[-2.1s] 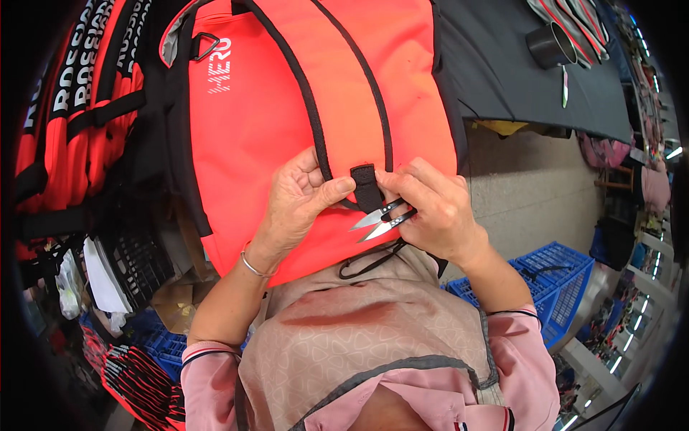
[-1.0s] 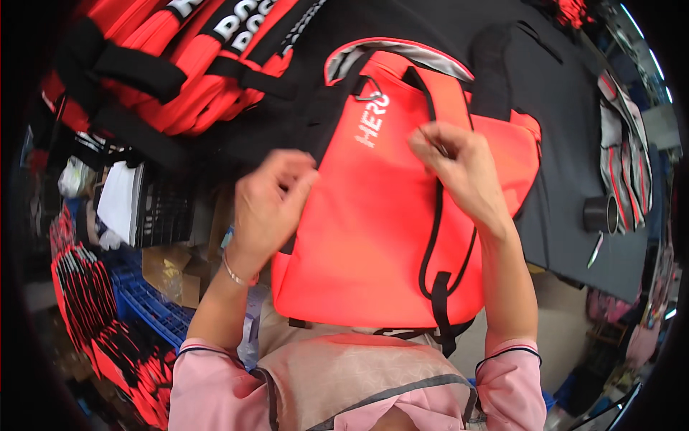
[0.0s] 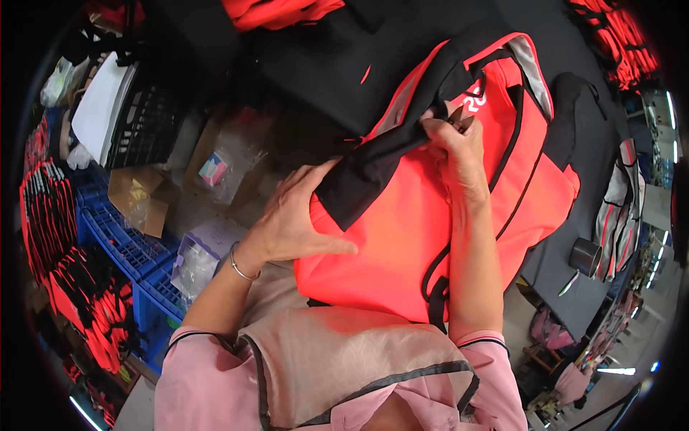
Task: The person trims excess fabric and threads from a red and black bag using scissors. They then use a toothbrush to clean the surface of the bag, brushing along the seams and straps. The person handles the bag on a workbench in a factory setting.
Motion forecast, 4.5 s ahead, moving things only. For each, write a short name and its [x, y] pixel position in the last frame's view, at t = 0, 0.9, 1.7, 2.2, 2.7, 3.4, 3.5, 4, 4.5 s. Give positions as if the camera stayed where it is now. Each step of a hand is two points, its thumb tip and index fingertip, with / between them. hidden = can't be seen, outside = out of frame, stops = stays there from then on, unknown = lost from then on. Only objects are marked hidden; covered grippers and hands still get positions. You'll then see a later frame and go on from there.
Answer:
red and black backpack: [425, 194] [419, 199] [421, 197] [420, 196] [438, 188] [450, 189] [449, 186] [472, 185] [477, 185]
thread snips with orange cord: [458, 116] [465, 104] [338, 196] [337, 193] [332, 182] [583, 141] [577, 135] [562, 134] [577, 138]
left hand: [346, 237]/[337, 159] [338, 233]/[327, 186] [346, 227]/[330, 186] [347, 224]/[331, 186] [342, 219]/[327, 180] [534, 197]/[550, 179] [528, 198]/[550, 179] [425, 168]/[425, 161] [538, 148]/[557, 133]
right hand: [428, 120]/[427, 124] [433, 106]/[437, 118] [359, 212]/[351, 197] [357, 204]/[354, 188] [343, 176]/[337, 161] [579, 132]/[573, 133] [574, 128]/[573, 129] [559, 128]/[559, 129] [567, 129]/[563, 128]

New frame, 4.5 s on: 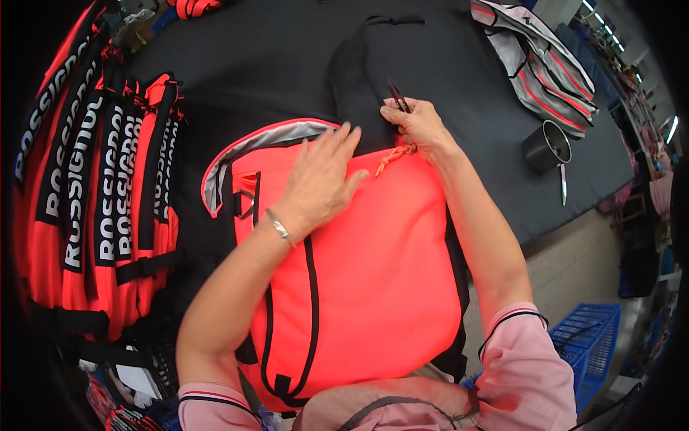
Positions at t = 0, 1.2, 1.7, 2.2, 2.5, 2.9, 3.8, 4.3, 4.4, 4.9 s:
red and black backpack: [350, 259] [429, 313] [436, 314] [414, 295] [403, 285] [403, 279] [406, 275] [397, 273] [391, 275] [377, 290]
thread snips with orange cord: [399, 99] [562, 199] [594, 229] [489, 226] [500, 271] [487, 279] [490, 279] [491, 274] [504, 266] [454, 325]
left hand: [360, 174]/[359, 140] [500, 219]/[489, 168] [481, 263]/[503, 246] [450, 283]/[474, 272] [452, 278]/[461, 262] [456, 284]/[462, 269] [456, 284]/[465, 272] [440, 296]/[449, 293] [418, 313]/[446, 309] [395, 358]/[384, 339]
right hand: [379, 109]/[383, 109] [550, 163]/[532, 170] [572, 205]/[553, 218] [481, 232]/[461, 230] [502, 274]/[501, 258] [488, 284]/[492, 277] [491, 282]/[492, 278] [496, 275]/[496, 273] [498, 277]/[494, 274] [436, 336]/[445, 341]

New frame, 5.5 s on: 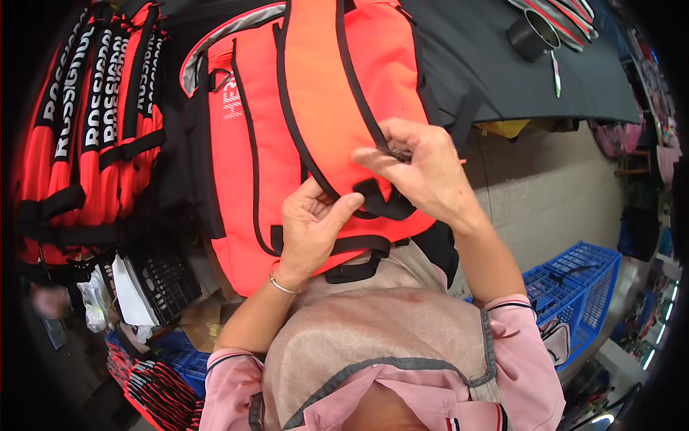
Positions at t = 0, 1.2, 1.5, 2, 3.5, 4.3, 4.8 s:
thread snips with orange cord: [396, 154] [383, 117] [409, 182] [401, 184] [431, 151] [407, 170] [405, 170]
left hand: [362, 203]/[360, 176] [322, 190]/[334, 178] [337, 185]/[350, 176] [339, 187]/[337, 181] [360, 184]/[370, 161] [353, 182]/[367, 163] [353, 181]/[367, 162]
right hand: [365, 151]/[382, 138] [351, 129]/[365, 135] [402, 191]/[415, 160] [395, 195]/[407, 170] [408, 161]/[425, 142] [397, 181]/[412, 162] [395, 182]/[410, 163]

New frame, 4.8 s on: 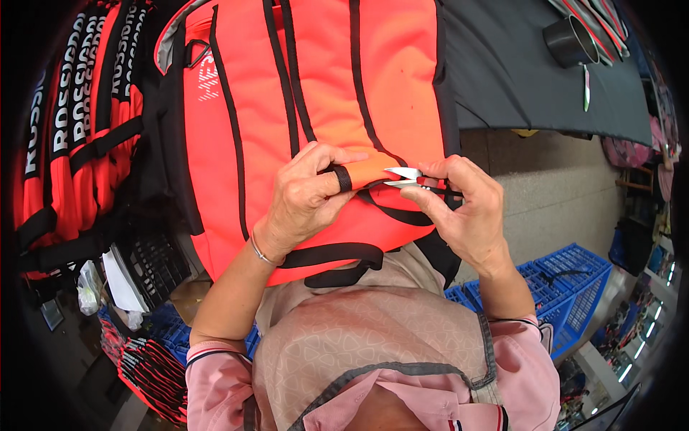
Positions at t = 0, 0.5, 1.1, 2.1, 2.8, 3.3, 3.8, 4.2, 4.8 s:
thread snips with orange cord: [420, 180] [413, 178] [424, 153] [449, 173] [453, 142] [489, 165] [445, 96] [400, 106] [421, 195]
left hand: [356, 183]/[375, 166] [360, 185]/[375, 165] [384, 178]/[389, 163] [387, 182]/[392, 165] [383, 173]/[389, 163] [378, 152]/[380, 180] [383, 154]/[351, 183] [396, 157]/[361, 191] [385, 149]/[376, 188]
right hand: [406, 193]/[426, 173] [399, 189]/[416, 173] [410, 158]/[416, 149] [436, 182]/[457, 167] [438, 153]/[457, 144] [448, 162]/[462, 140] [414, 101]/[421, 103] [372, 116]/[395, 106] [408, 182]/[416, 167]

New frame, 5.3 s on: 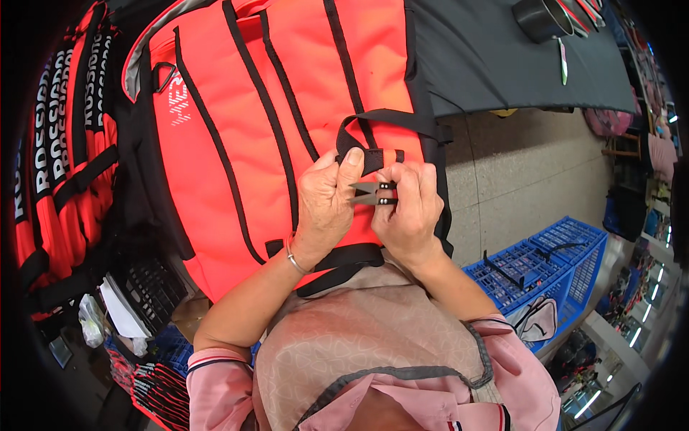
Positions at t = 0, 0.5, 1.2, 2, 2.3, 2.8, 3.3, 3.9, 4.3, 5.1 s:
red and black backpack: [285, 138] [284, 139] [283, 139] [284, 140] [284, 139] [286, 131] [279, 118] [293, 133] [289, 127] [310, 117]
thread snips with orange cord: [377, 193] [391, 212] [400, 214] [393, 214] [438, 242] [417, 186] outside [334, 11] outside outside
left hand: [358, 153]/[353, 188] [359, 153]/[348, 188] [363, 158]/[346, 184] [362, 154]/[346, 183] [372, 172]/[362, 177] [378, 209]/[385, 188] [350, 167]/[346, 155] [254, 147]/[234, 93] [262, 144]/[242, 91] [279, 138]/[266, 83]
right hand: [383, 171]/[388, 172] [380, 189]/[391, 179] [406, 190]/[392, 170] [384, 177]/[381, 169] [412, 265]/[410, 250] [426, 187]/[438, 179] outside [318, 27]/[323, 6] outside outside

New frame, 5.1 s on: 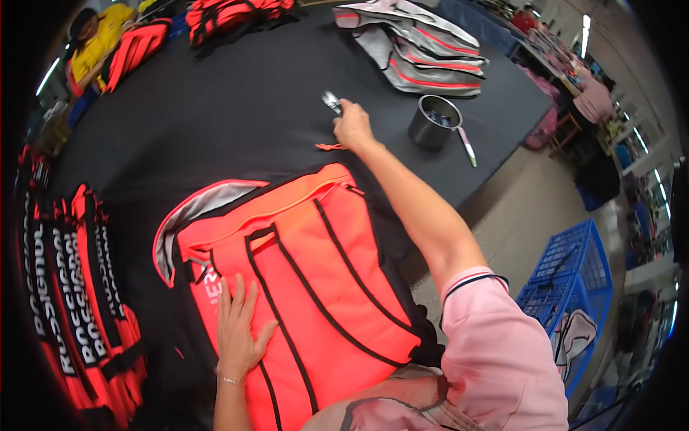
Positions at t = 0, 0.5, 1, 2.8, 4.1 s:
red and black backpack: [296, 296] [296, 296] [296, 296] [296, 296] [266, 278]
thread snips with orange cord: [334, 105] [345, 124] stops
white and green toothbrush: [467, 147] [463, 140] [461, 112] hidden [349, 130]
left hand: [276, 324]/[252, 286] [269, 323]/[244, 285] [267, 324]/[242, 286] [234, 380]/[187, 365] [225, 390]/[180, 366]
right hand: [332, 120]/[336, 107] [462, 144]/[470, 134] [479, 109]/[478, 108] unknown

